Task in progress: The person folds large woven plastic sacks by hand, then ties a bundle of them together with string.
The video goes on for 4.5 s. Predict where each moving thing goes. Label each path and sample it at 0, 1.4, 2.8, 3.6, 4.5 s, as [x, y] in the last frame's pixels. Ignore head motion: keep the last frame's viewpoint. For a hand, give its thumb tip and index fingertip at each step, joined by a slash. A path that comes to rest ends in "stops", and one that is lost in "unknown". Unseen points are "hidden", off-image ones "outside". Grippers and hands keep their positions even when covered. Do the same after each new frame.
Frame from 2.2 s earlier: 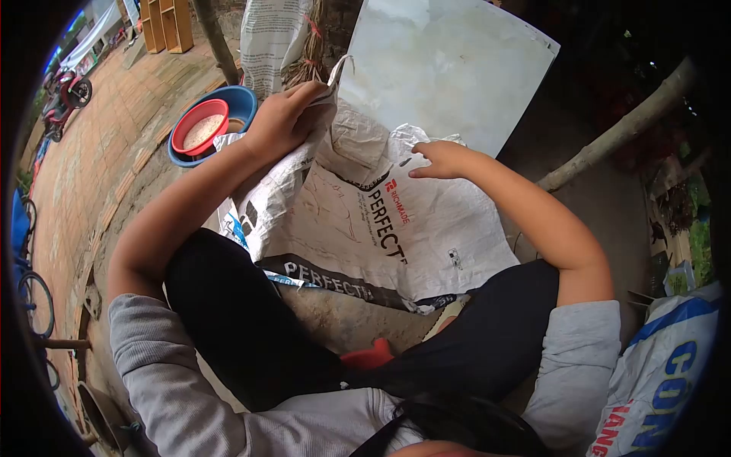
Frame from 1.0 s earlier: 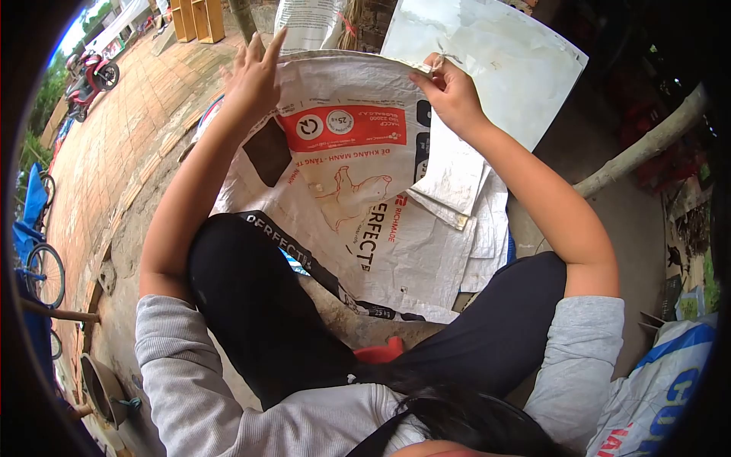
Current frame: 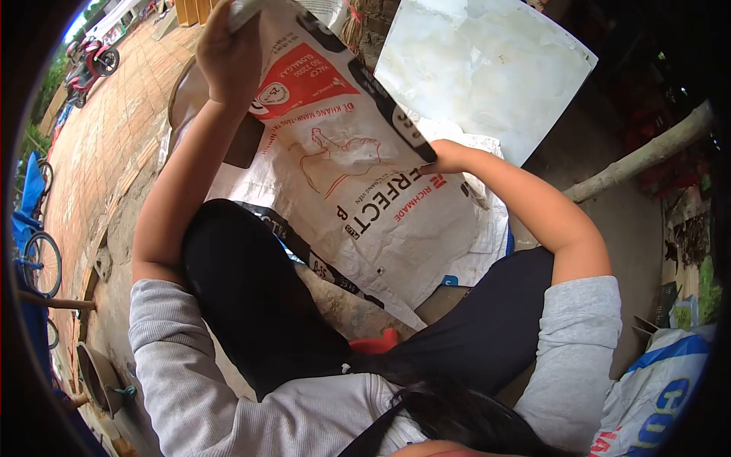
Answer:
white woven sack with black trim and pig print: [348, 171] [439, 126] [386, 185] [499, 180] [499, 180]
folded white sack with blue trim: hidden hidden [281, 161] [315, 202] hidden
left hand: [256, 18]/[251, 4] [334, 31]/[326, 23] [271, 172]/[253, 151] [319, 163]/[319, 181] unknown
right hand: [420, 174]/[418, 164] [552, 101]/[556, 101] [385, 232]/[400, 205] unknown

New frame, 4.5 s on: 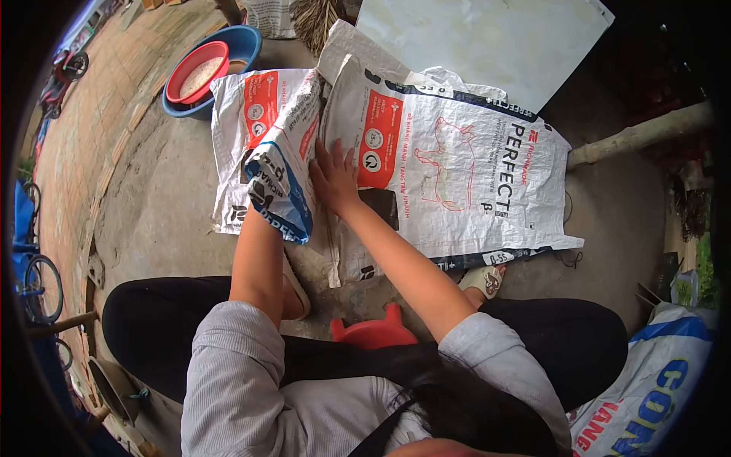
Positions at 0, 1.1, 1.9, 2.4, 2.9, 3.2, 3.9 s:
white woven sack with black trim and pig print: [448, 177] [448, 177] [448, 177] [448, 177] [448, 177] [451, 173] [465, 165]
folded white sack with blue trim: hidden [423, 165] [392, 165] [403, 191] [366, 173] [362, 175] [389, 288]
right hand: [312, 166]/[323, 143] [393, 202]/[402, 174] [414, 164]/[381, 172] [439, 165]/[437, 169] [364, 179]/[370, 150] [357, 199]/[361, 174] [385, 160]/[374, 165]

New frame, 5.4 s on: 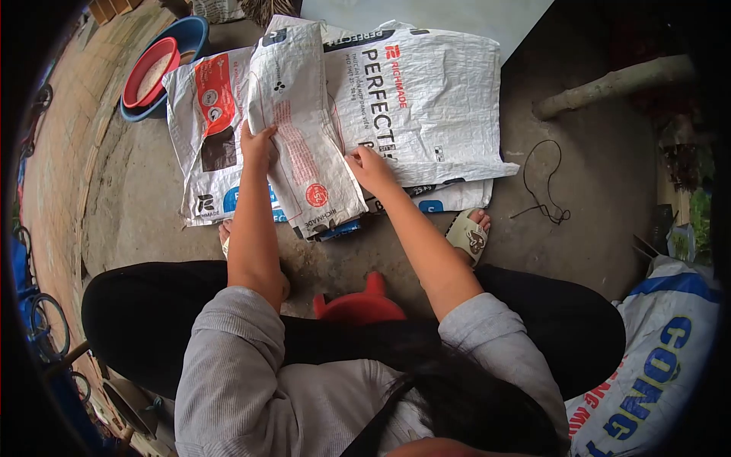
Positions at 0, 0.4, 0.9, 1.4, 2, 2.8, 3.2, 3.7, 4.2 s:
white woven sack with black trim and pig print: [360, 120] [328, 112] [310, 110] [308, 108] [327, 120] [319, 106] [327, 111] [330, 124] [324, 139]
folded white sack with blue trim: [339, 230] [340, 210] hidden hidden [338, 200] hidden hidden hidden hidden
left hand: [274, 127]/[264, 115] [246, 138]/[234, 129] [251, 116]/[238, 104] [252, 115]/[238, 103] [237, 121]/[224, 112] [318, 90]/[294, 75] [311, 130]/[308, 137] [325, 141]/[323, 135] [336, 132]/[319, 100]
right hand: [346, 158]/[354, 156] [365, 179]/[354, 149] [359, 162]/[356, 157] [380, 148]/[379, 148] [390, 178]/[386, 176] [299, 133]/[308, 114] [340, 125]/[356, 102] [348, 138]/[358, 121] [338, 154]/[333, 150]

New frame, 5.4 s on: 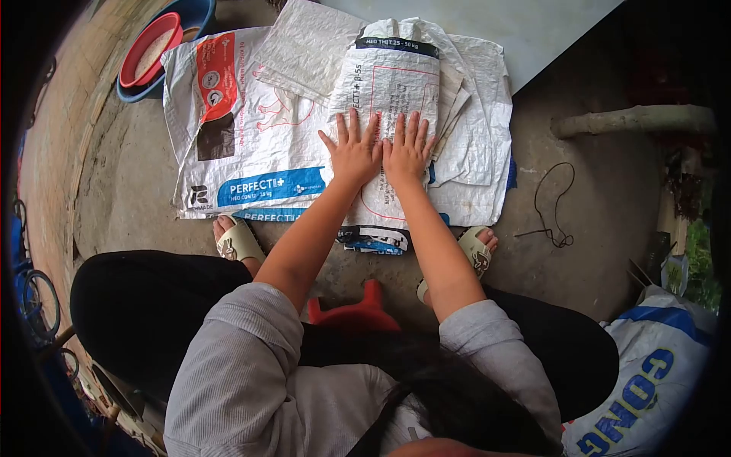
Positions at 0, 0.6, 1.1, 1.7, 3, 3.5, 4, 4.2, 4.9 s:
white woven sack with black trim and pig print: [386, 131] [386, 127] [384, 143] [381, 139] [370, 179] [372, 164] [375, 154] [373, 164] [374, 184]
left hand: [381, 142]/[375, 115] [383, 140]/[376, 114] [370, 160]/[371, 135] [367, 186]/[369, 162] [331, 192]/[326, 154] [377, 121]/[368, 93] [375, 121]/[366, 96] [373, 120]/[365, 95] [365, 189]/[367, 164]

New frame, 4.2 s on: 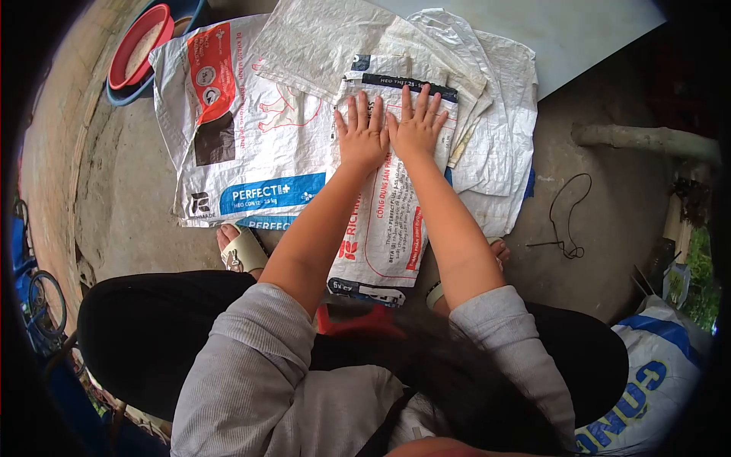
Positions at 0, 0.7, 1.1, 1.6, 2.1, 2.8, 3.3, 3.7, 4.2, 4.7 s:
white woven sack with black trim and pig print: [386, 185] [386, 215] [386, 218] [383, 215] [315, 194] [224, 207] [226, 234] stops
plain stained white woven sack: [331, 46] [331, 46] [331, 46] [331, 46] [331, 46] [354, 53] [362, 66] [388, 77] [428, 184] [377, 151]
left hand: [385, 125]/[377, 98] [375, 202]/[378, 175] [369, 215]/[371, 188] [343, 167]/[340, 166] [278, 144]/[279, 136] [246, 111]/[214, 100] [378, 143]/[375, 145] [434, 133]/[432, 124] [472, 202]/[461, 169] [488, 169]/[458, 117]

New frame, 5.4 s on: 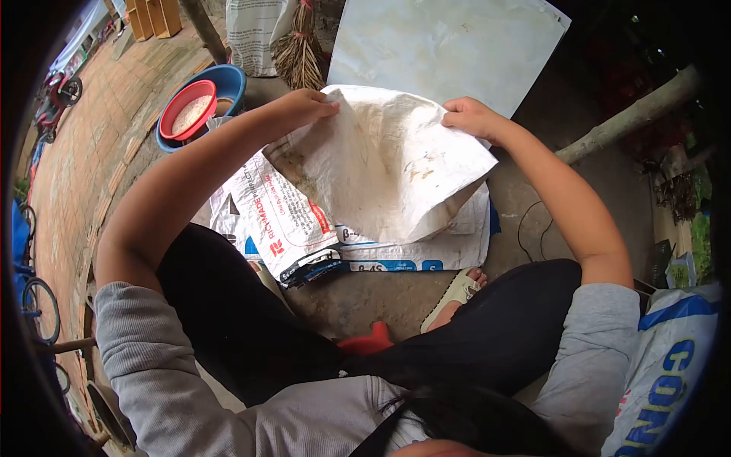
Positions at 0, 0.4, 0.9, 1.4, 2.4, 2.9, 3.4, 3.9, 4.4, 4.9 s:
plain stained white woven sack: [383, 166] [385, 143] [372, 106] [391, 105] [351, 141] [369, 131] [371, 113] [416, 84] [405, 130] [434, 83]
left hand: [337, 108]/[327, 111] [312, 74]/[318, 84] [331, 40]/[331, 26] [279, 54]/[277, 61] [338, 92]/[351, 82] [302, 110]/[306, 103] [282, 73]/[286, 59] [278, 16]/outside [294, 111]/[299, 104] [283, 48]/[302, 21]
right hand: [445, 124]/[441, 128] [460, 125]/[468, 123] [427, 126]/[421, 97] [492, 77]/[496, 84] [379, 149]/[386, 124] [455, 135]/[447, 118] [515, 107]/[506, 87] [583, 80]/[595, 65] [538, 148]/[535, 142] [577, 91]/[576, 67]

